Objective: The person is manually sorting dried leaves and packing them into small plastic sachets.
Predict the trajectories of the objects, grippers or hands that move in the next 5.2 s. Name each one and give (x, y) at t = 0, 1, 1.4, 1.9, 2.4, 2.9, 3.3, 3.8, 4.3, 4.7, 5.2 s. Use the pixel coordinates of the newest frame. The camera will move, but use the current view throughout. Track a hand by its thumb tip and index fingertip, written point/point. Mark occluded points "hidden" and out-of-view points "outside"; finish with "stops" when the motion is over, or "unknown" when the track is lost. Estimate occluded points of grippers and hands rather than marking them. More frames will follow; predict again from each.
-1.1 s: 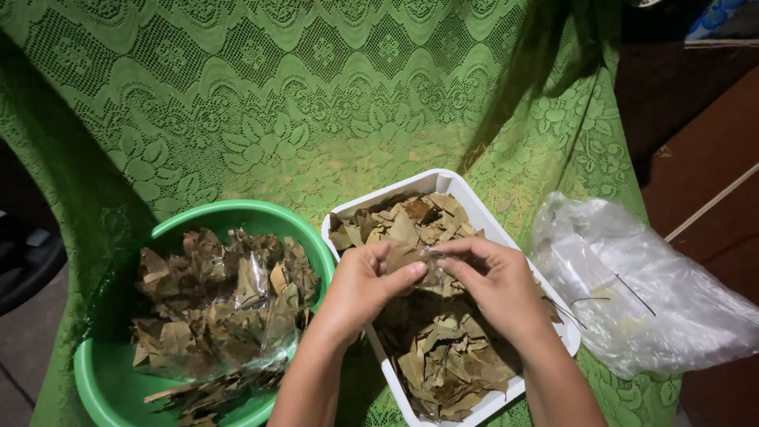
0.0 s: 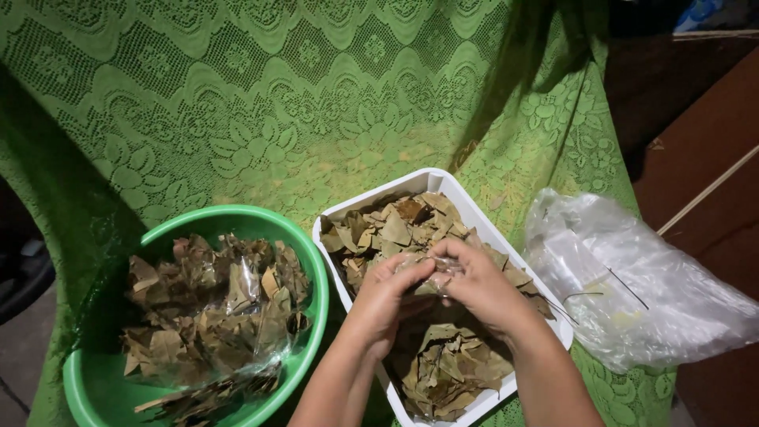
small clear sachet filled with dried leaves: (425, 275) (425, 269) (420, 273) (235, 297) (202, 307) hidden hidden hidden hidden hidden hidden
small empty clear plastic sachet: hidden hidden hidden hidden (571, 255) (597, 254) (618, 245) (433, 251) (429, 271) (426, 279) (427, 282)
left hand: (437, 264)/(436, 269) (428, 259)/(419, 246) (421, 256)/(418, 242) (230, 292)/(233, 281) (215, 305)/(198, 274) (335, 269)/(323, 229) (398, 268)/(396, 254) (418, 260)/(416, 245) (413, 267)/(417, 267) (403, 261)/(404, 277) (419, 275)/(415, 274)
right hand: (430, 280)/(426, 273) (432, 259)/(441, 229) (437, 276)/(428, 259) (574, 262)/(572, 250) (576, 254)/(574, 250) (591, 258)/(593, 239) (619, 237)/(618, 229) (449, 250)/(446, 243) (444, 253)/(429, 223) (432, 262)/(426, 272) (436, 272)/(427, 248)

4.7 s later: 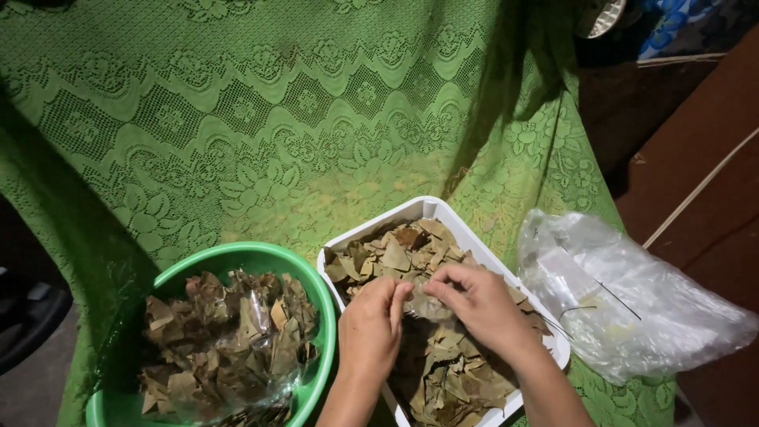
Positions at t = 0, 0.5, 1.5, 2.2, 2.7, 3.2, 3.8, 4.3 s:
small empty clear plastic sachet: (426, 304) (427, 307) (412, 314) (417, 298) (416, 297) (407, 305) (399, 302) (401, 298)
left hand: (403, 287)/(405, 303) (419, 300)/(415, 300) (416, 296)/(418, 298) (407, 295)/(407, 281) (408, 290)/(398, 255) (408, 312)/(411, 260) (396, 304)/(397, 299) (412, 306)/(402, 295)
right hand: (430, 287)/(425, 297) (434, 297)/(424, 274) (420, 299)/(412, 291) (427, 293)/(420, 283) (442, 293)/(424, 276) (424, 323)/(406, 291) (431, 342)/(423, 332) (468, 270)/(461, 266)

